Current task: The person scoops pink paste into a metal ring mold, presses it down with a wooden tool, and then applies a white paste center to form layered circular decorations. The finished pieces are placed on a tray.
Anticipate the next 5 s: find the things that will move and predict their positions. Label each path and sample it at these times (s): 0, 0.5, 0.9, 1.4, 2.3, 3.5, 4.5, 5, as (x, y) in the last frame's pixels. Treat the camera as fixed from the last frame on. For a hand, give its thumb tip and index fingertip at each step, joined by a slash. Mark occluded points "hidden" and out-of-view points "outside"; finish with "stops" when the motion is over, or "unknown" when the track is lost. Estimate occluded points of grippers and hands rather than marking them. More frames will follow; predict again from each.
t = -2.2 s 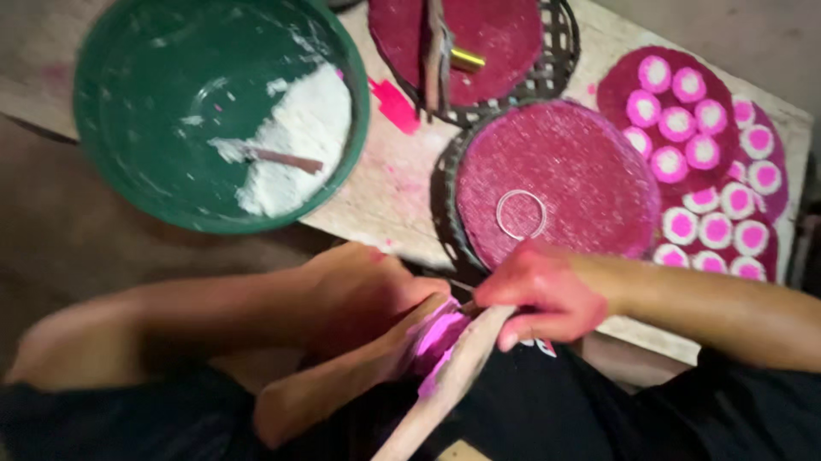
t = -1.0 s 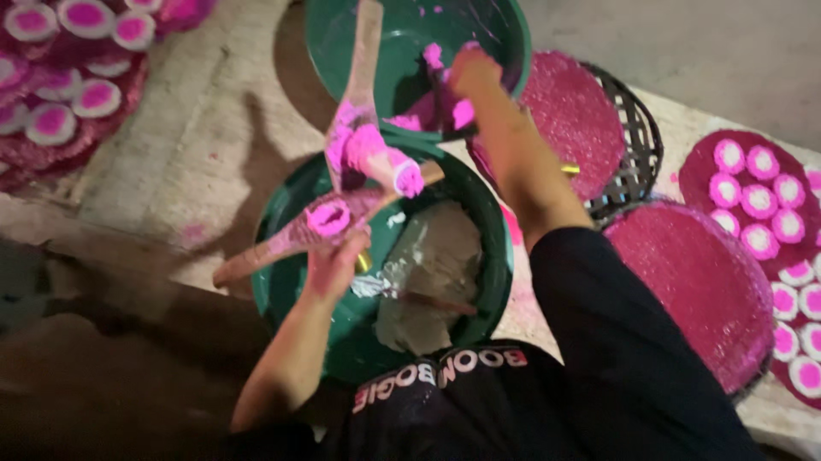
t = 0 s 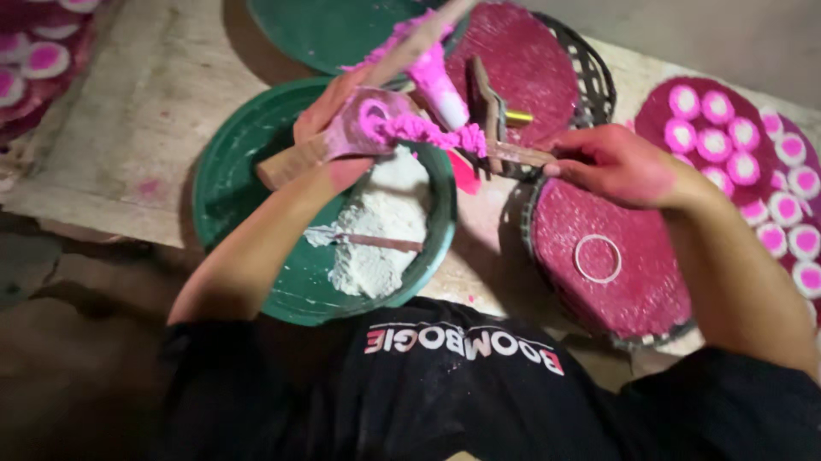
wooden dough press with brass cylinder: (376, 122) (436, 112) (457, 86) (430, 57) (460, 65) (265, 112) (299, 172) (298, 121)
wooden spatula stick with pink paste: (500, 150) (593, 183) (547, 171) (527, 172) (531, 123) (561, 165) (536, 193) (465, 79)
left hand: (398, 125)/(377, 70) (416, 92)/(439, 88) (472, 113)/(473, 97) (450, 88)/(450, 78) (451, 71)/(451, 45) (293, 135)/(291, 134) (304, 179)/(335, 146) (326, 135)/(312, 110)
right hand: (542, 164)/(523, 145) (649, 217)/(597, 169) (577, 229)/(572, 179) (553, 200)/(531, 191) (545, 165)/(543, 127) (566, 203)/(563, 189) (501, 214)/(494, 208) (456, 92)/(465, 67)

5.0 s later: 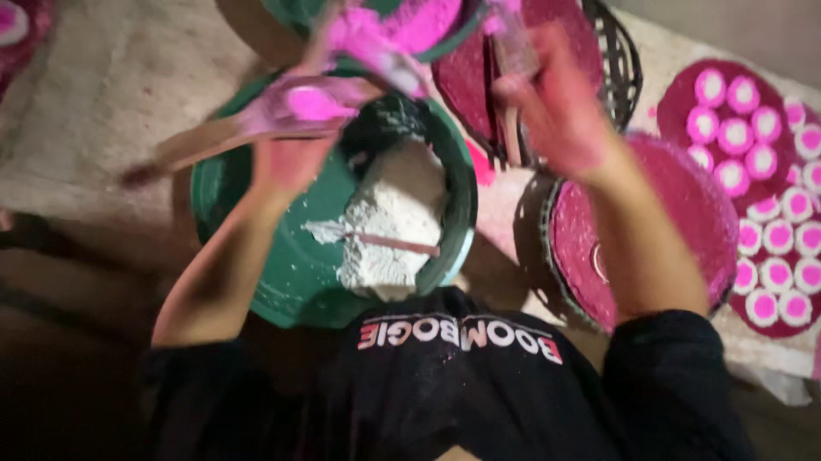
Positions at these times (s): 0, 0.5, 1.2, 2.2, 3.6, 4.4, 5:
wooden dough press with brass cylinder: (312, 100) (225, 95) (235, 79) (394, 99) (386, 79) (351, 47) (352, 75)
wooden spatula stick with pink paste: (511, 64) outside (417, 2) (548, 113) (555, 91) (494, 39) (456, 7)
left hand: (342, 117)/(327, 88) (266, 113)/(222, 74) (275, 86)/(227, 44) (404, 106)/(416, 102) (346, 53)/(388, 46) (394, 87)/(402, 62) (320, 59)/(337, 34)
right hand: (498, 79)/(511, 51) outside (441, 2)/outside (593, 149)/(586, 125) (522, 120)/(509, 97) (407, 42)/(399, 24) (472, 60)/(464, 48)

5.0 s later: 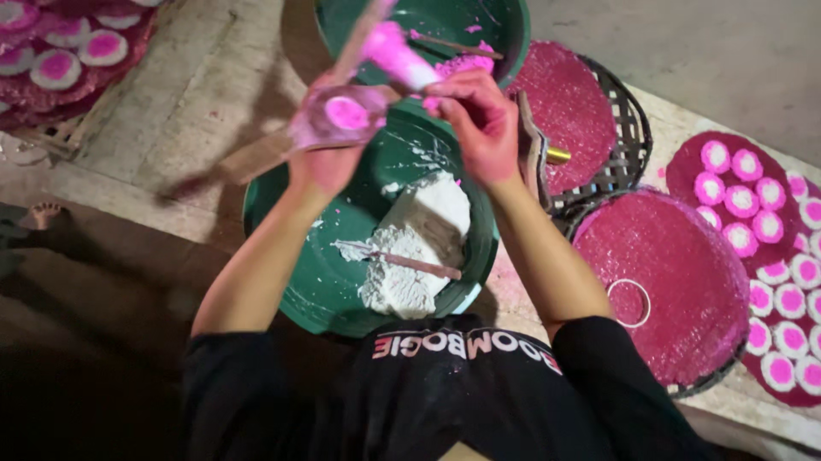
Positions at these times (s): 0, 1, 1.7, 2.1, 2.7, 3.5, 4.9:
wooden dough press with brass cylinder: (345, 110) (618, 230) (711, 398) (694, 408) (794, 352) (721, 348) (653, 311)
thin white ring mold: (627, 303) (627, 303) (627, 303) (627, 303) (609, 319) (633, 326) (633, 326)
left hand: (317, 94)/(336, 77) (627, 223)/(641, 202) (669, 409)/(684, 387) (685, 434)/(682, 419) (595, 304)/(587, 288) (639, 262)/(678, 251) (575, 216)/(605, 236)
right hand: (445, 106)/(437, 95) (664, 296)/(649, 252) outside (742, 439)/(774, 403) (788, 449)/(757, 385) (794, 386)/(722, 408) (695, 341)/(671, 378)

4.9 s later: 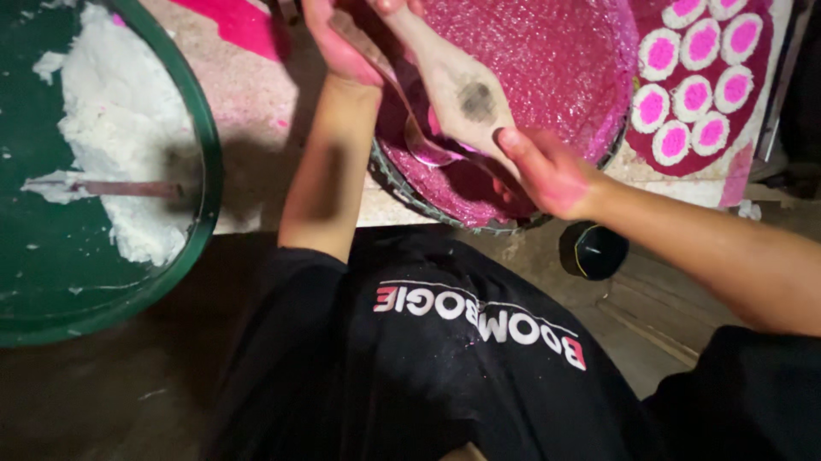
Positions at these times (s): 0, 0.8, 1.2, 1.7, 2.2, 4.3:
wooden dough press with brass cylinder: (464, 105) (669, 144) (686, 144) (656, 142) (626, 148) (498, 73)
thin white ring mold: (431, 141) (428, 139) (434, 39) (432, 79) (438, 106) (455, 67)
round woven tray with red mat: (503, 96) (503, 96) (492, 104) (519, 121) (530, 125) (530, 125)
left hand: outside/(382, 1) (428, 177)/(429, 77) (385, 32)/outside (414, 123)/(411, 89) (432, 134)/(432, 91) unknown
right hand: (511, 132)/(499, 178) (737, 252)/(625, 187) (726, 255)/(628, 190) (698, 244)/(615, 187) (668, 245)/(591, 189) (537, 100)/(533, 125)

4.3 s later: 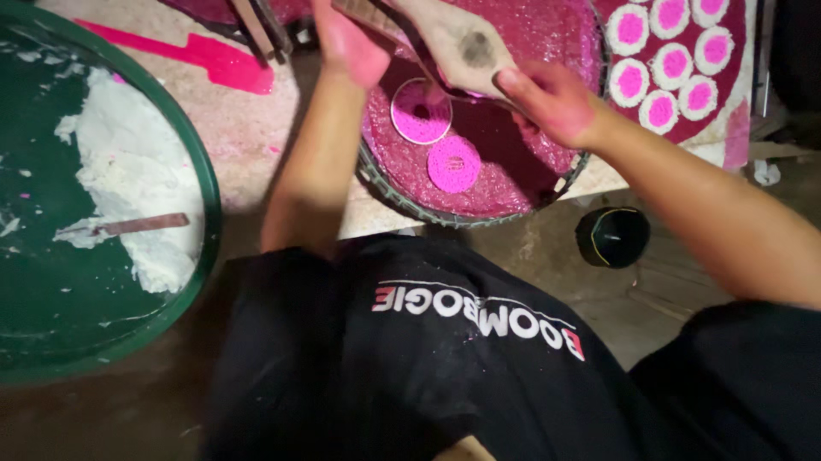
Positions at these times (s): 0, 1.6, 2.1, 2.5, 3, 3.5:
wooden dough press with brass cylinder: (464, 58) (468, 42) (442, 27) (426, 1) outside (658, 57)
thin white ring mold: (421, 111) (421, 111) (421, 111) (421, 111) (421, 111) (424, 37)
right hand: (503, 78)/(508, 105) (519, 38)/(512, 97) (479, 24)/(496, 63) (466, 9)/(479, 27) outside/(580, 38) (685, 111)/(606, 125)

